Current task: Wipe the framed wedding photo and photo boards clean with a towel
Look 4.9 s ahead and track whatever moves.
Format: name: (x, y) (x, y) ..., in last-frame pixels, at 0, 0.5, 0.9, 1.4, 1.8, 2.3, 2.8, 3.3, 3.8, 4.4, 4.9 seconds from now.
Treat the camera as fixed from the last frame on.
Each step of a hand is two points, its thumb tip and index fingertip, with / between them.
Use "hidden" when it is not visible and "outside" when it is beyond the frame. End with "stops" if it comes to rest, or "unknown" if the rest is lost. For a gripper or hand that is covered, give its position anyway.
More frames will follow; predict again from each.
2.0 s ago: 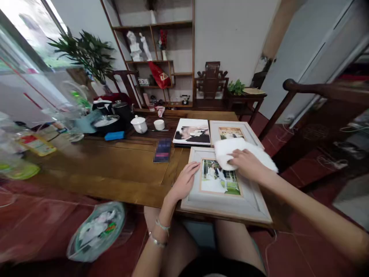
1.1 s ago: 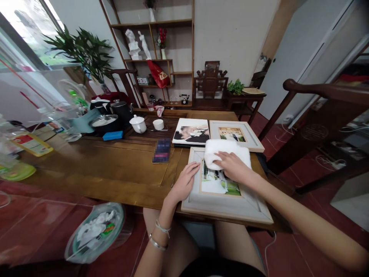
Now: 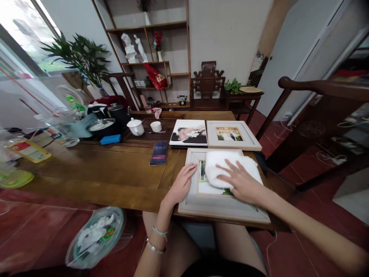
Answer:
folded white towel: (232, 169) (234, 165) (234, 182) (232, 163) (234, 185) (228, 170) (227, 194) (225, 156) (224, 202) (230, 154) (227, 187)
right hand: (237, 188)/(216, 178) (235, 181)/(217, 170) (236, 205)/(213, 190) (233, 179)/(215, 170) (230, 208)/(212, 192) (225, 185)/(210, 176) (235, 214)/(213, 208) (239, 168)/(220, 166) (248, 228)/(213, 217) (228, 166)/(213, 156) (220, 209)/(205, 197)

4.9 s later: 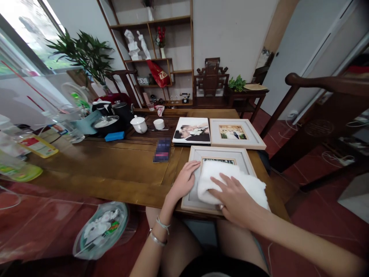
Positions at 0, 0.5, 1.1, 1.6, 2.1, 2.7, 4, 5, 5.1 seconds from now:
folded white towel: (230, 185) (223, 208) (236, 187) (239, 193) (213, 151) (261, 177) (243, 163) (225, 191) (224, 198)
left hand: (193, 174)/(204, 165) (193, 171)/(205, 163) (200, 169)/(205, 162) stops
right hand: (223, 207)/(208, 194) (203, 232)/(193, 215) (220, 200)/(212, 186) (246, 215)/(227, 209) (217, 164)/(200, 155) (256, 193)/(235, 184) (240, 175)/(225, 168) (210, 206)/(205, 200) (208, 216)/(202, 207)

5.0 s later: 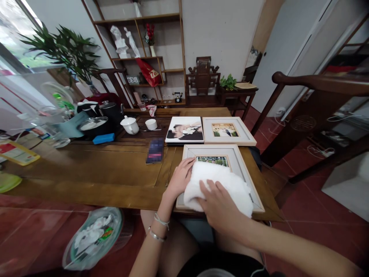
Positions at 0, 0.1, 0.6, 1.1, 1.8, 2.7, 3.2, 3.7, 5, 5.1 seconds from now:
folded white towel: (218, 189) (217, 195) (241, 157) (240, 176) (229, 155) (222, 160) (229, 186) (221, 159) (247, 167) (233, 145)
right hand: (204, 204)/(199, 198) (203, 214)/(196, 206) (258, 170)/(246, 167) (239, 195)/(221, 189) (231, 169)/(214, 161) (237, 173)/(214, 167) (236, 206)/(215, 200) (231, 170)/(212, 168) (239, 176)/(224, 173) (238, 156)/(220, 151)

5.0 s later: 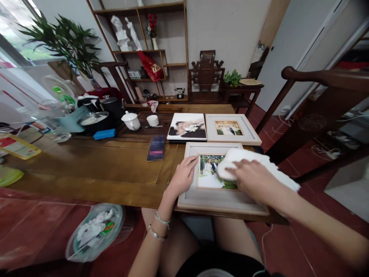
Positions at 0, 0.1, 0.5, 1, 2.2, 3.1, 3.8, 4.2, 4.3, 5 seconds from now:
folded white towel: (253, 168) (238, 145) (207, 147) (225, 146) (232, 212) (228, 193) (225, 172) (232, 178) (232, 161) (228, 206)
right hand: (244, 177)/(228, 173) (243, 156)/(224, 150) (210, 159)/(192, 155) (235, 151)/(217, 151) (234, 234)/(208, 225) (240, 216)/(212, 205) (238, 189)/(211, 180) (241, 197)/(220, 190) (241, 176)/(222, 169) (232, 240)/(213, 224)

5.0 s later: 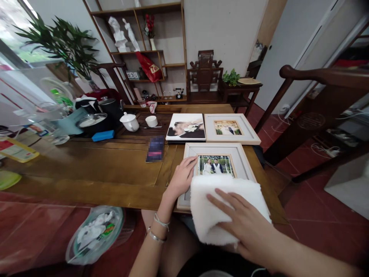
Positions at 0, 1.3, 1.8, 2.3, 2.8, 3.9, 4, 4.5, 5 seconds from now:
folded white towel: (227, 206) (229, 161) (217, 196) (234, 160) (240, 179) (239, 158) (237, 168) (236, 164) (229, 178)
right hand: (232, 241)/(212, 225) (223, 177)/(213, 169) (203, 219)/(196, 206) (231, 173)/(215, 165) (242, 192)/(225, 194) (242, 172)/(222, 166) (240, 184)/(218, 178) (240, 176)/(221, 172) (232, 197)/(210, 190)

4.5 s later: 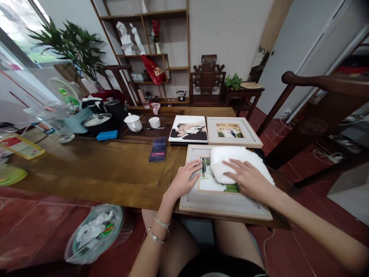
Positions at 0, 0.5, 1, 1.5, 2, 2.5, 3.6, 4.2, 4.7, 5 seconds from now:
folded white towel: (239, 166) (231, 180) (231, 159) (224, 173) (240, 163) (248, 201) (241, 199) (233, 199) (229, 184) (239, 166)
right hand: (242, 178)/(223, 174) (233, 199)/(212, 192) (239, 174)/(220, 166) (237, 190)/(213, 181) (236, 177)/(224, 170) (246, 225)/(224, 210) (238, 226)/(222, 212) (214, 223)/(210, 210) (210, 197)/(206, 189) (224, 179)/(219, 175)

